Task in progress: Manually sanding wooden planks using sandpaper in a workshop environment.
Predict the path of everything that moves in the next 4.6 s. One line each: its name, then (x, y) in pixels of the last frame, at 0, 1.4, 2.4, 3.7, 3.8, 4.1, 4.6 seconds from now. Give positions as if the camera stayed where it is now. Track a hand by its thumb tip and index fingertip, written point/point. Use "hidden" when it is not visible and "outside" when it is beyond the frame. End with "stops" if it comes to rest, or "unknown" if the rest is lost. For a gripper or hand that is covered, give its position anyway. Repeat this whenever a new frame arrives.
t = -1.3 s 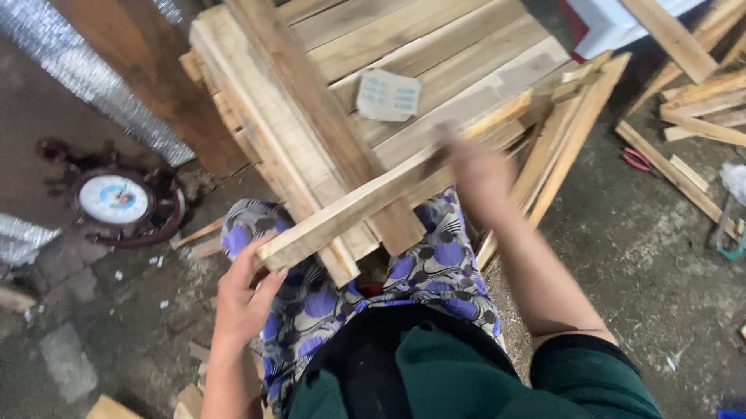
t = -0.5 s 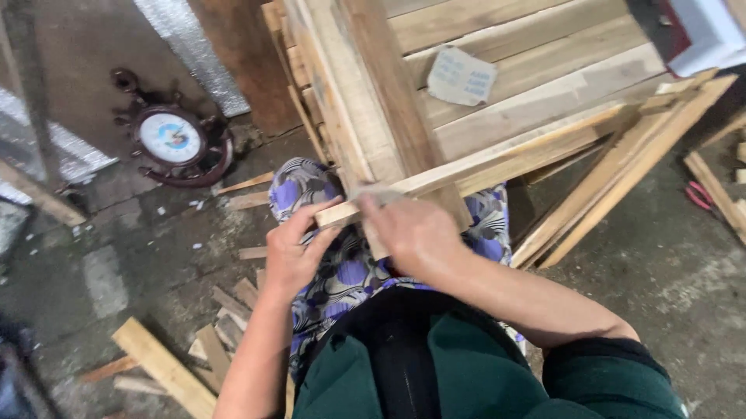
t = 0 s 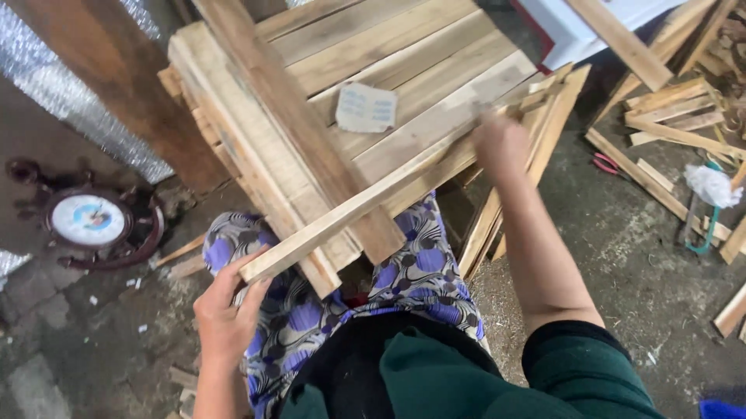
light wooden plank: (380, 191) (372, 197) (366, 204) (357, 189) (355, 188) (357, 187) (362, 189)
folded piece of sandpaper: (483, 112) (366, 203) (426, 164) (465, 123) (453, 121) (433, 125) (417, 139)
left hand: (266, 279)/(257, 254) (251, 279)/(208, 236) (242, 258)/(210, 226) (244, 272)/(225, 243) (242, 271)/(223, 240) (227, 291)/(226, 249) (236, 285)/(251, 255)
right hand: (485, 132)/(474, 111) (371, 228)/(361, 217) (422, 192)/(429, 166) (475, 138)/(472, 139) (457, 138)/(463, 140) (433, 163)/(426, 141) (408, 159)/(415, 148)

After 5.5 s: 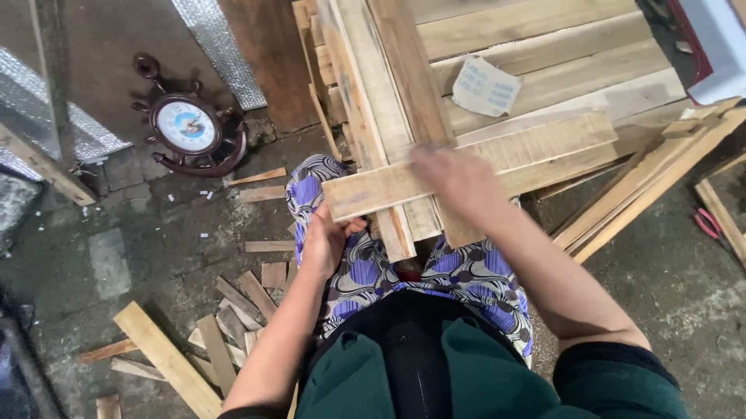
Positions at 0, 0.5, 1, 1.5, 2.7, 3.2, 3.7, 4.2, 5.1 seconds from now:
light wooden plank: (476, 161) (464, 165) (461, 164) (460, 169) (457, 169) (462, 167) (458, 171) (461, 169) (482, 174)
folded piece of sandpaper: (427, 155) (451, 161) (398, 172) (544, 134) (587, 130) (439, 175) (586, 128) (526, 146) (397, 190)
left hand: (307, 212)/(334, 193) (319, 216)/(354, 209) (318, 211)/(352, 213) (303, 214)/(363, 217) (306, 219)/(356, 210) (316, 220)/(354, 196) (312, 219)/(351, 197) (301, 219)/(340, 195) (348, 219)/(340, 198)
right hand: (419, 171)/(408, 158) (438, 180)/(430, 171) (386, 192)/(377, 186) (536, 145)/(538, 137) (586, 142)/(583, 141) (445, 184)/(428, 175) (589, 138)/(583, 130) (516, 159)/(527, 155) (388, 204)/(377, 194)

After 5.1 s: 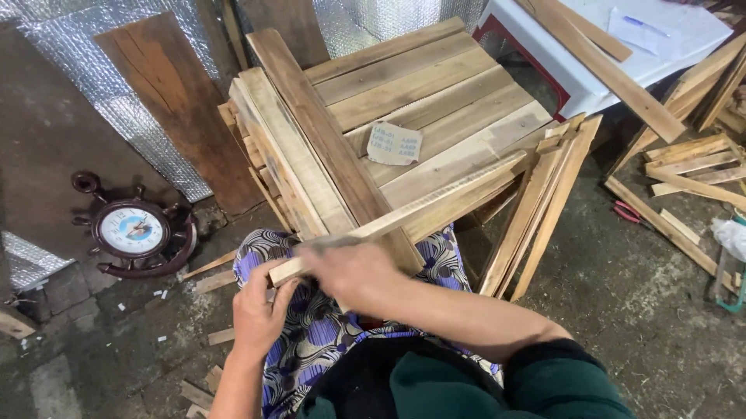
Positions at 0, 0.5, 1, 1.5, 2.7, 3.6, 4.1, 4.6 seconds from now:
light wooden plank: (402, 214) (396, 218) (393, 218) (394, 215) (401, 214) (400, 216) (401, 223) (412, 225)
folded piece of sandpaper: (326, 244) (476, 161) (427, 189) (420, 190) (365, 217) (414, 200) (517, 153) (322, 265)
right hand: (321, 259)/(309, 252) (472, 178)/(460, 165) (437, 203)/(417, 195) (420, 203)/(408, 195) (363, 230)/(353, 223) (418, 214)/(395, 202) (511, 169)/(505, 153) (335, 292)/(311, 269)

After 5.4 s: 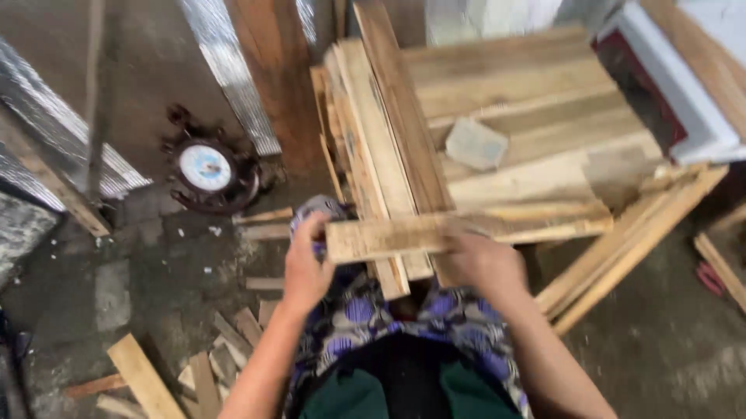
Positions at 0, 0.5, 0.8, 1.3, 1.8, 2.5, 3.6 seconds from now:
light wooden plank: (469, 230) (459, 235) (460, 236) (470, 235) (457, 188) (369, 157) (371, 164)
folded piece of sandpaper: (457, 230) (579, 212) (473, 222) (612, 219) (595, 258) (571, 260) (560, 260)
left hand: (332, 250)/(325, 216) (298, 235)/(310, 229) (330, 233)/(336, 226) (344, 239)/(352, 231) (349, 285)/(353, 255) (377, 279)/(351, 246) (384, 267)/(372, 251)
right hand: (461, 251)/(454, 244) (567, 226)/(566, 224) (484, 237)/(480, 231) (618, 237)/(606, 219) (598, 277)/(596, 289) (573, 277)/(570, 286) (565, 272)/(557, 272)

